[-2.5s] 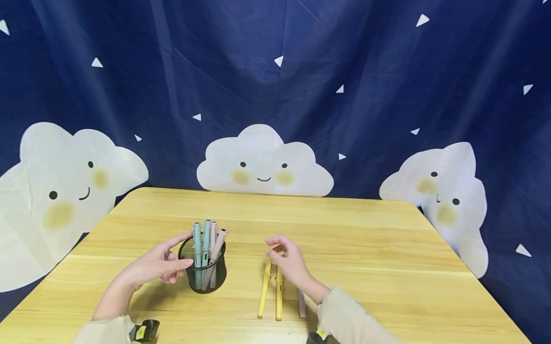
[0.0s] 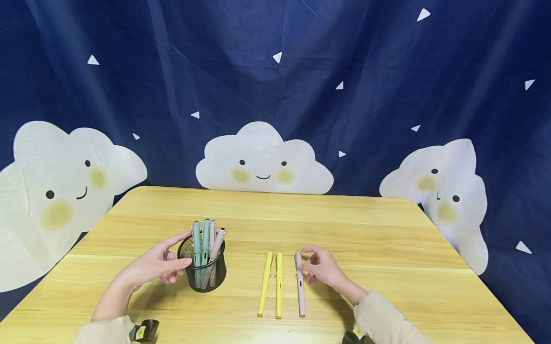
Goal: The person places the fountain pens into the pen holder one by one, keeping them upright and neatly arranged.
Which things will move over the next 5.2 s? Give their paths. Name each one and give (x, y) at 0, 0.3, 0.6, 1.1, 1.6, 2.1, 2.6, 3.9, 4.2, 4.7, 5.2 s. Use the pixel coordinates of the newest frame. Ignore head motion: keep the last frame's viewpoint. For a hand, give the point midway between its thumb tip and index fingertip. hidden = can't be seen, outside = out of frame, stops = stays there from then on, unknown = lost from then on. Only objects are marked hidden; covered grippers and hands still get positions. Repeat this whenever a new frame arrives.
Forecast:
lavender fountain pen: (300, 285) (300, 285) (300, 284) (299, 285) (300, 285) (300, 284) (301, 282) (289, 265) (284, 263) (270, 258) (254, 246)
right hand: (300, 260) (298, 261) (295, 263) (293, 263) (293, 265) (295, 265) (297, 263) (286, 247) (280, 245) (268, 240) (260, 228)

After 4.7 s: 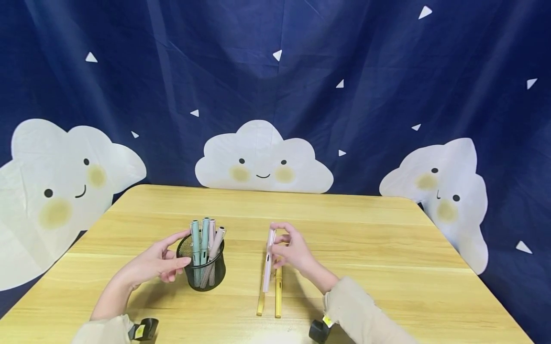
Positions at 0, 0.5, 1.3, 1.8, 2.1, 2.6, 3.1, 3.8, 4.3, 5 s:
lavender fountain pen: (269, 259) (254, 246) (239, 229) (231, 227) (227, 230) (221, 238) (217, 242) (216, 246) (215, 248) (213, 253)
right hand: (267, 239) (260, 227) (249, 210) (239, 210) (234, 213) (224, 222) (222, 225) (219, 229) (218, 232) (217, 238)

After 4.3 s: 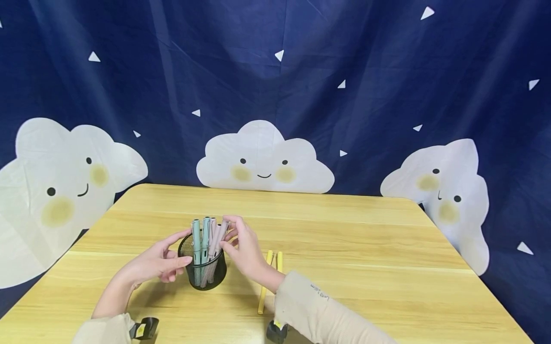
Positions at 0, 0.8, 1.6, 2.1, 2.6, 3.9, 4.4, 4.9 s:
yellow fountain pen: (280, 262) (280, 262) (280, 262) (280, 262) (280, 262) (280, 262) (280, 262) (279, 284)
right hand: (219, 231) (218, 237) (237, 245) (252, 250) (264, 253) (279, 258) stops

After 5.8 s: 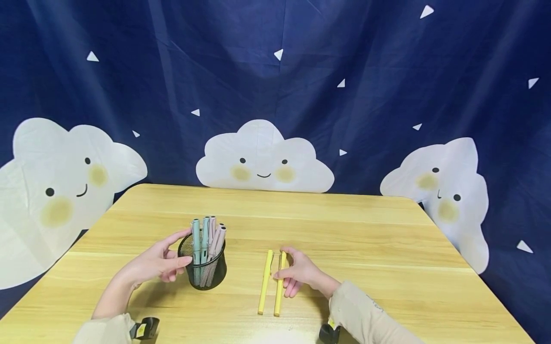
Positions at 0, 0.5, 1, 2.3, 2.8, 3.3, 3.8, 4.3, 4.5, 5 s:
yellow fountain pen: (280, 284) (281, 284) (282, 282) (277, 261) (265, 252) (254, 245) (246, 234) (239, 227) (235, 229) (228, 235)
right hand: (275, 264) (278, 265) (280, 263) (279, 240) (268, 231) (260, 224) (256, 215) (249, 210) (245, 212) (235, 218)

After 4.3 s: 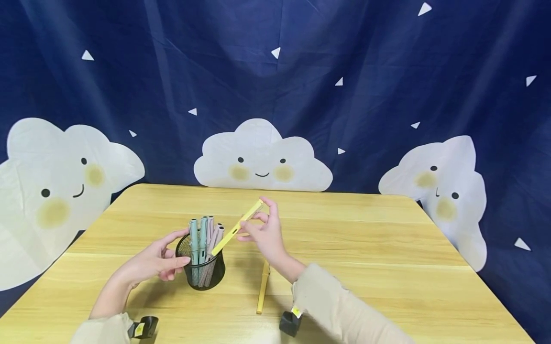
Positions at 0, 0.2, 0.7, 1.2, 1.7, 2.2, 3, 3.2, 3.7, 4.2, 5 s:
yellow fountain pen: (237, 227) (233, 229) (226, 235) (218, 244) (210, 257) stops
right hand: (247, 210) (243, 212) (233, 218) (223, 228) (217, 240) (225, 243) (243, 251) (247, 252) (255, 255) (262, 257) (262, 263)

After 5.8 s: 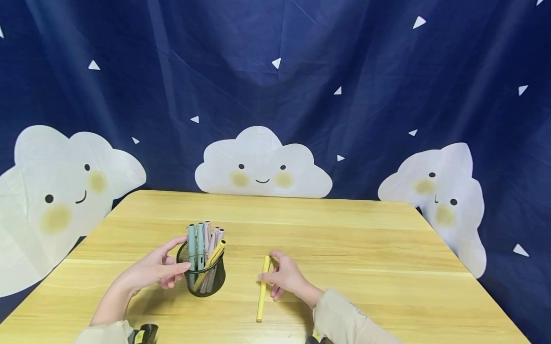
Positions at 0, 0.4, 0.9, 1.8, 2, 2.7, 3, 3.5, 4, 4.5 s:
yellow fountain pen: (263, 289) (263, 288) (268, 289) (269, 286) (268, 285) (265, 278) (264, 276) (261, 268) (255, 255) (244, 245)
right hand: (262, 266) (262, 266) (261, 274) (264, 271) (264, 270) (260, 264) (260, 257) (257, 246) (253, 232) (246, 224)

